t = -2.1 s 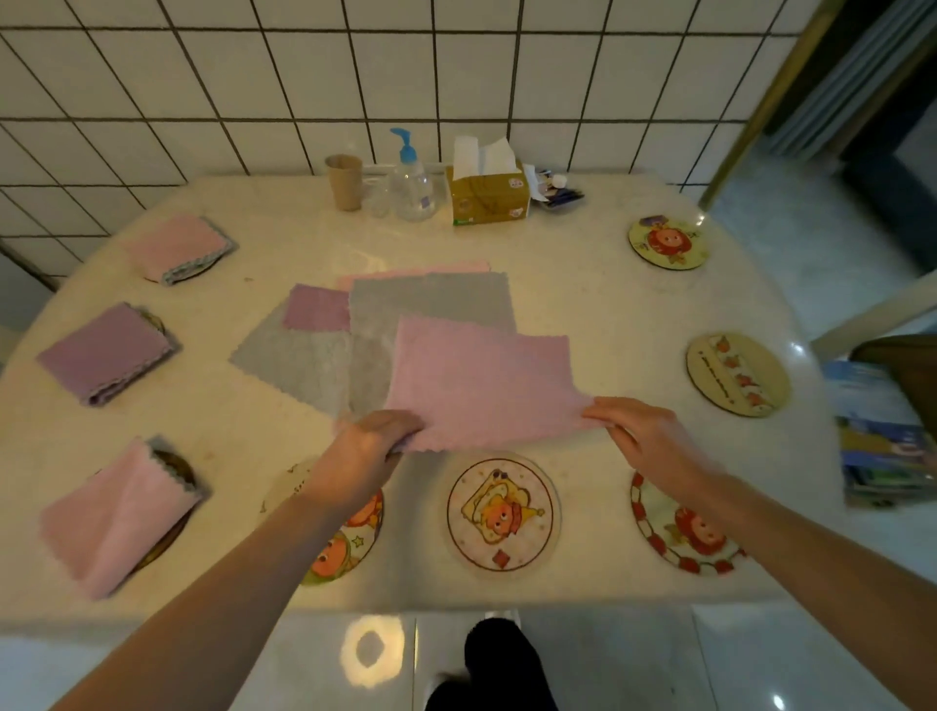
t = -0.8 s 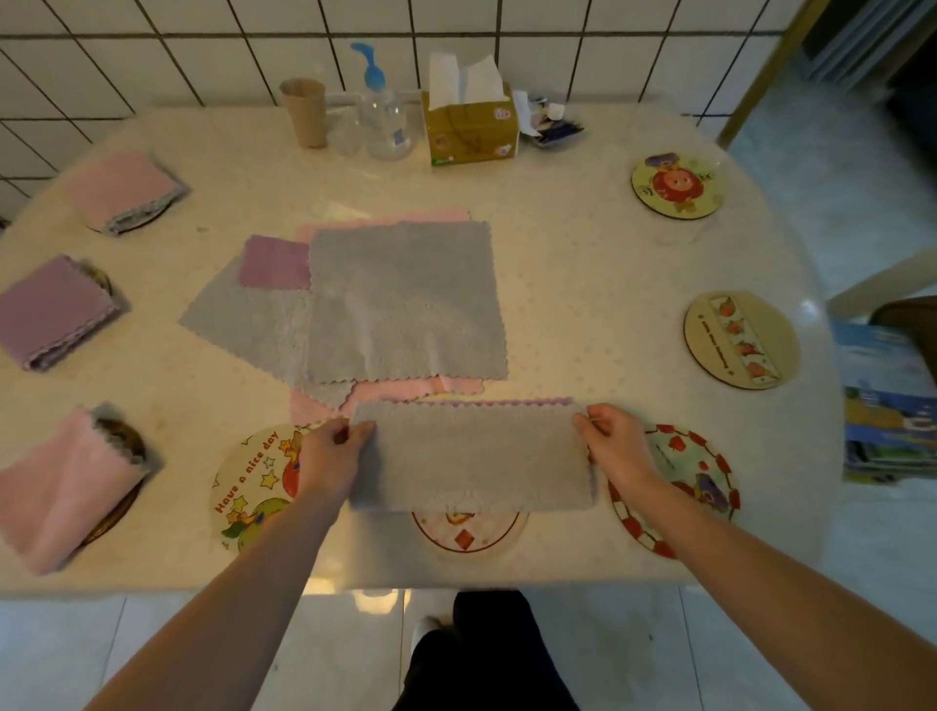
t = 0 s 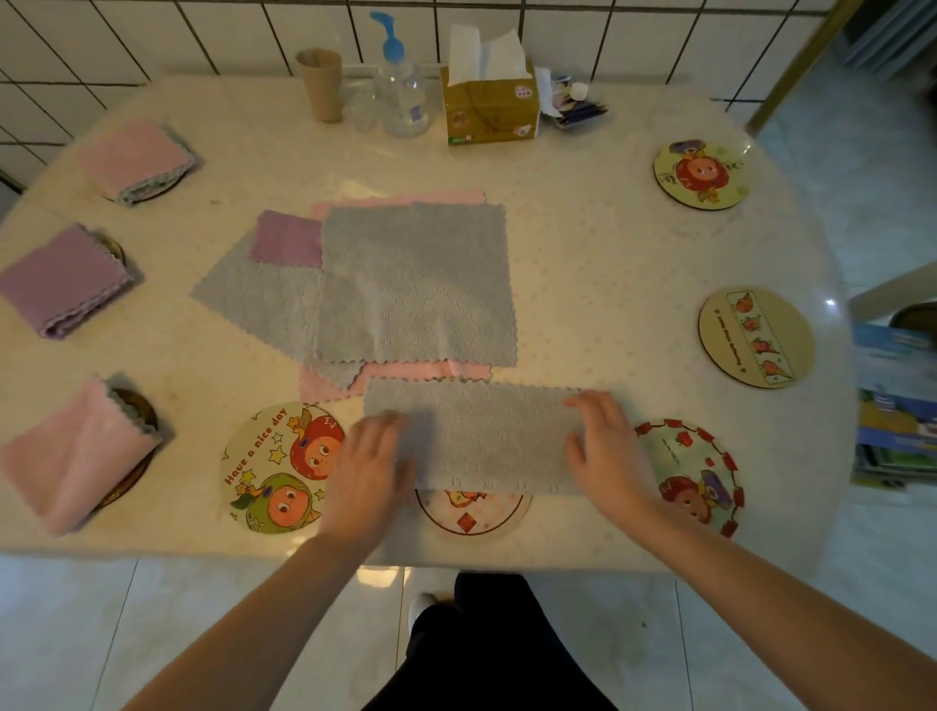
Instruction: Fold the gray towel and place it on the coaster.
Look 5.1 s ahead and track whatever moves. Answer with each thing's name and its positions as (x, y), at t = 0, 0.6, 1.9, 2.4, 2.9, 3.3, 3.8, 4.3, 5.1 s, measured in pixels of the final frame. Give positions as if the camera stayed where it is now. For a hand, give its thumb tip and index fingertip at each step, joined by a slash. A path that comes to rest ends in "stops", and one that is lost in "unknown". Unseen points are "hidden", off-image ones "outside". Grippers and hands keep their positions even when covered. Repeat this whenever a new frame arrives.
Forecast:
gray and purple towel: (483, 437) (476, 435) (463, 465) (466, 473) (424, 463) (416, 459) (413, 462) (414, 462) (310, 446)
left hand: (409, 458)/(406, 416) (367, 533)/(406, 475) (513, 547)/(502, 481) (524, 536)/(504, 494) (404, 485)/(428, 500) (380, 490)/(397, 487) (407, 509)/(395, 531) (420, 505)/(405, 528) (290, 509)/(282, 497)
right hand: (572, 432)/(567, 400) (592, 524)/(544, 485) (567, 566)/(532, 550) (520, 441)/(482, 461) (453, 420)/(457, 419) (419, 412)/(428, 414) (386, 406)/(410, 401) (350, 434)/(356, 396) (278, 390)/(287, 371)

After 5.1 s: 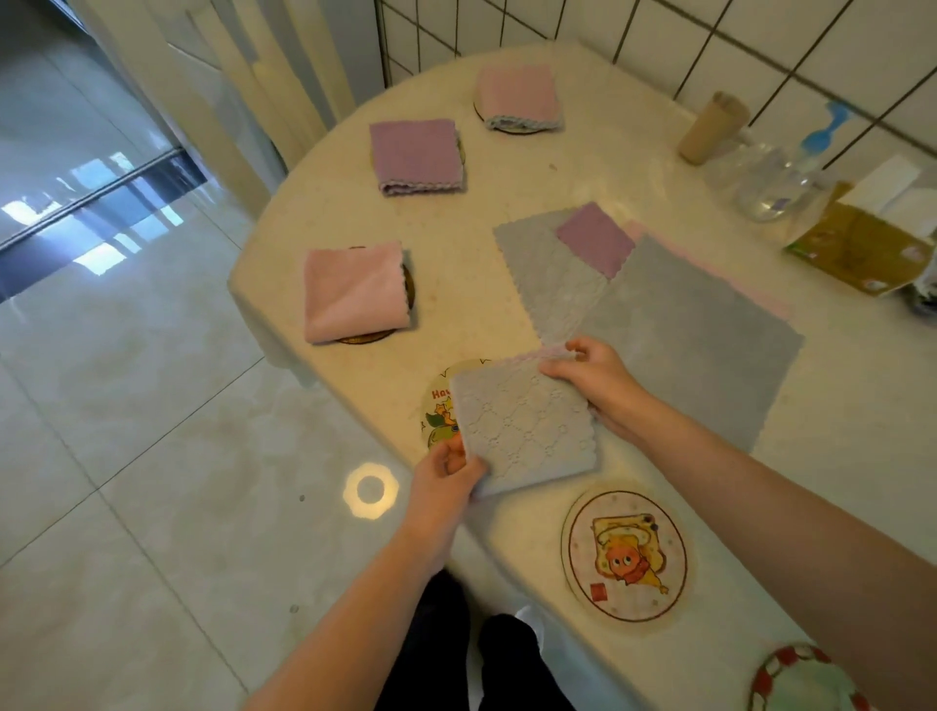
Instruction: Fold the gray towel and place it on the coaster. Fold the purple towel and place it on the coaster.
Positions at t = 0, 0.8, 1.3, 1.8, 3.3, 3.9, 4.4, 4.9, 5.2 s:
gray and purple towel: (523, 422) (490, 422) (468, 412) stops
purple and gray towel: (694, 340) (694, 340) (694, 340) (660, 338) (897, 496) (836, 627) (804, 572) (794, 564) (821, 573)
left hand: (488, 464)/(483, 448) (447, 452)/(436, 463) (565, 448)/(574, 416) (635, 451)/(665, 417) (779, 498)/(812, 484) (744, 637)/(764, 633) (763, 508)/(753, 518) (755, 490)/(731, 495) (766, 513)/(755, 482)
right hand: (540, 364)/(556, 354) (517, 368)/(520, 350) (658, 430)/(654, 423) (690, 490)/(700, 474) outside outside outside outside outside

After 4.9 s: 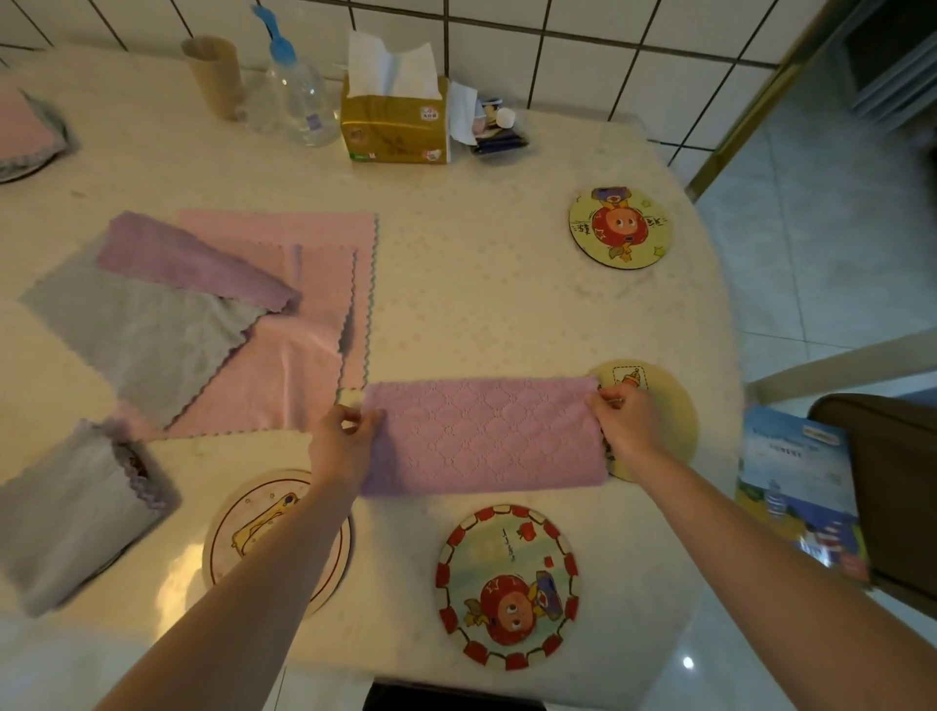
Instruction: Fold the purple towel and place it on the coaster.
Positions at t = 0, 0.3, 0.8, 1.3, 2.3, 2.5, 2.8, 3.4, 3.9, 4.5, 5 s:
purple and gray towel: (483, 435) (485, 436) (480, 437) (481, 437) (476, 533) (488, 529) (472, 512) (439, 483) (443, 484) (442, 491) (290, 545)
left hand: (377, 406)/(367, 422) (361, 431)/(343, 409) (409, 537)/(448, 487) (371, 514)/(403, 482) (490, 616)/(489, 571) (484, 627)/(494, 574) (469, 591)/(488, 563) (411, 496)/(423, 519) (434, 543)/(427, 565) (423, 559)/(408, 562) (275, 626)/(262, 639)
right hand: (591, 392)/(595, 396) (600, 397)/(604, 377) (634, 529)/(556, 477) (605, 513)/(559, 483) (573, 581)/(515, 562) (584, 518)/(510, 522) (567, 514)/(512, 515) (480, 453)/(502, 468) (439, 414)/(457, 399) (435, 431)/(449, 422) (270, 475)/(280, 456)

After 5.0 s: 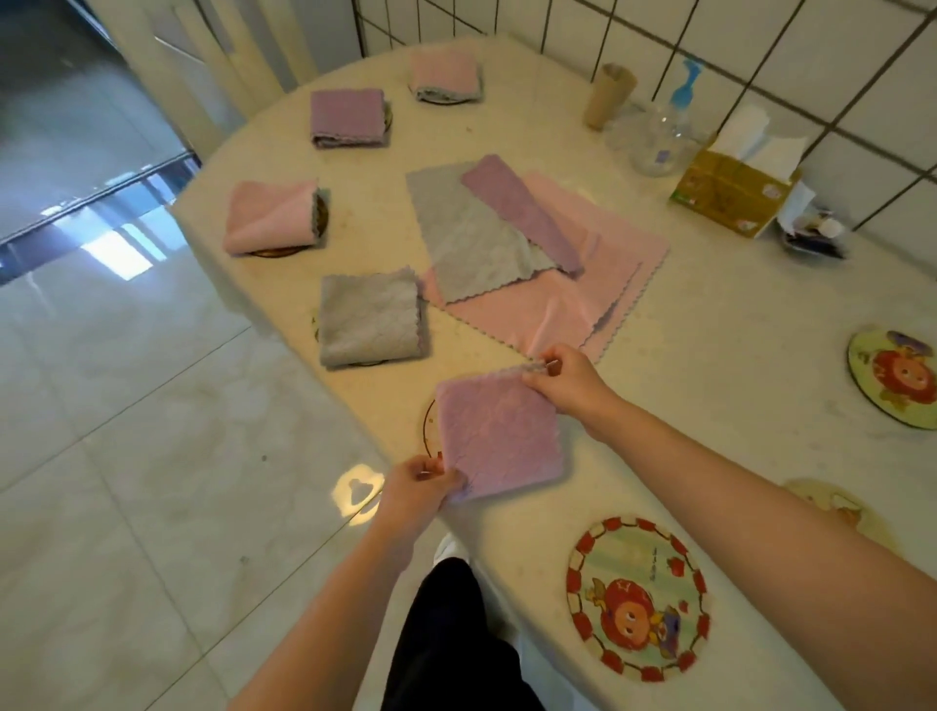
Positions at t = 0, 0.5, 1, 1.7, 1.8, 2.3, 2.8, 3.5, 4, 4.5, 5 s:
purple and gray towel: (499, 432) (484, 437) (488, 436) (479, 432) stops
purple and gray towel: (485, 229) (485, 229) (485, 229) (481, 219) (482, 218) (523, 184) (736, 217) (764, 488) (753, 450) (726, 441) (755, 433)
left hand: (466, 478)/(453, 479) (441, 474)/(424, 470) (470, 444)/(466, 418) (480, 289)/(480, 277) (480, 286)/(479, 273) (450, 205)/(461, 201) (617, 216)/(621, 211) (652, 534)/(653, 532) (663, 390)/(658, 393) (648, 360)/(637, 370) (721, 494)/(732, 464)
right hand: (521, 374)/(533, 366) (504, 378)/(528, 358) (521, 357)/(526, 348) (566, 272)/(553, 261) (566, 267)/(561, 258) (620, 188)/(613, 178) (868, 254)/(856, 211) (871, 629)/(873, 632) (885, 451)/(875, 450) (843, 425)/(842, 433) (815, 524)/(788, 485)

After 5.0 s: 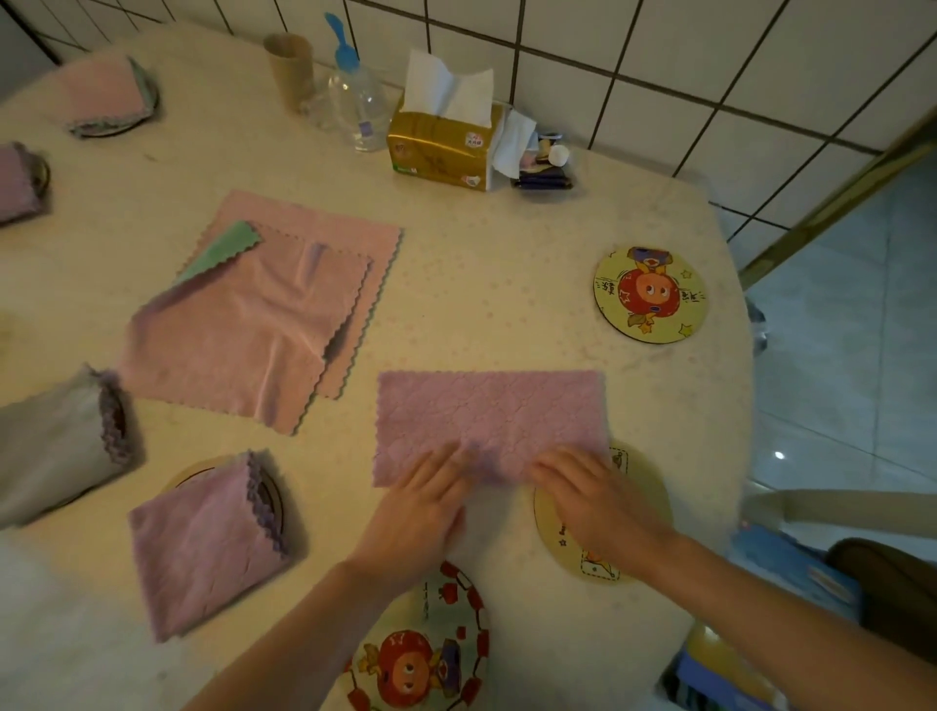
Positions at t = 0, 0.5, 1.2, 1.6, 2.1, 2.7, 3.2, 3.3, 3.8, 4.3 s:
purple and gray towel: (490, 425) (490, 429) (488, 460) (475, 540) (474, 541) (438, 492) (437, 493) (437, 491) (440, 485) (423, 528)
left hand: (463, 508)/(477, 465) (385, 527)/(426, 476) (341, 494)/(359, 471) (492, 641)/(500, 574) (491, 643)/(493, 572) (394, 518)/(414, 531) (356, 500)/(342, 506) (363, 490)/(341, 492) (372, 494)/(362, 484) (338, 548)/(333, 542)
right hand: (565, 498)/(533, 467) (619, 533)/(569, 486) (595, 561)/(563, 550) (530, 696)/(504, 683) (568, 545)/(505, 537) (470, 465)/(485, 473) (477, 469)/(491, 448) (481, 473)/(499, 455) (470, 474)/(494, 453) (473, 528)/(479, 514)

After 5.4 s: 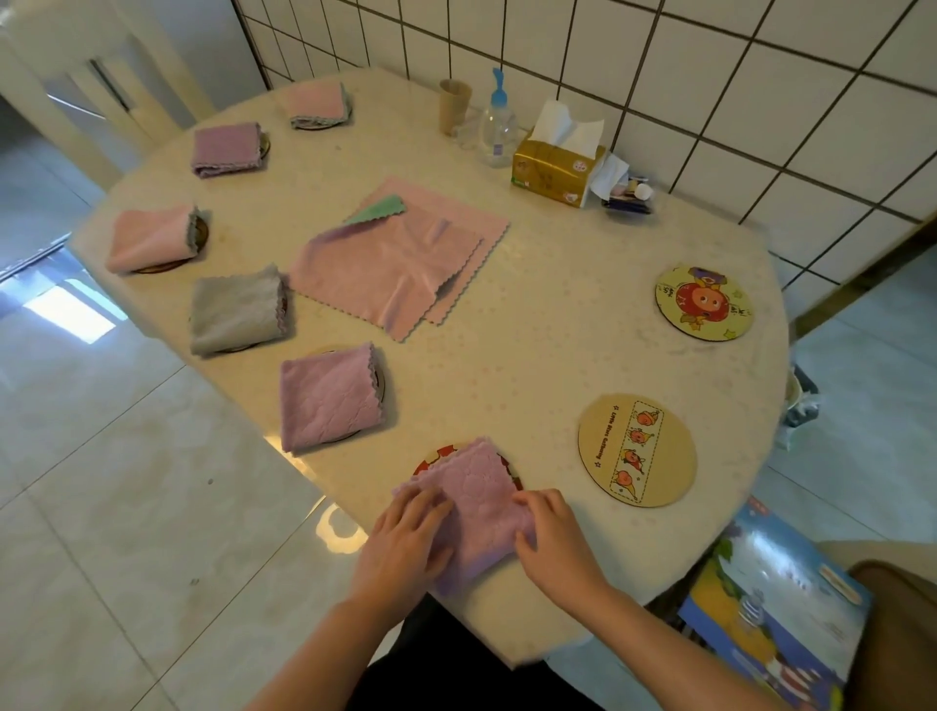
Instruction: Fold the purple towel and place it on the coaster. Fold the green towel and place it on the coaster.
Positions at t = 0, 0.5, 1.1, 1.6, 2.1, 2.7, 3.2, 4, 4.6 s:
green and pink towel: (389, 264) (389, 264) (383, 261) (383, 260) (398, 217) (533, 177) (562, 387) (563, 364) (566, 352)
left hand: (450, 556)/(446, 517) (388, 386)/(396, 376) (323, 327)/(342, 304) (329, 316)/(344, 302) (313, 232)/(326, 227) (429, 206)/(443, 194) (474, 446)/(486, 431) (484, 321)/(483, 341) (475, 319)/(478, 314)
right hand: (515, 527)/(511, 493) (465, 382)/(458, 374) (408, 353)/(400, 331) (405, 332)/(396, 320) (446, 179)/(451, 186) (631, 206)/(635, 164) (671, 470)/(655, 458) (651, 336)/(652, 337) (665, 335)/(670, 327)

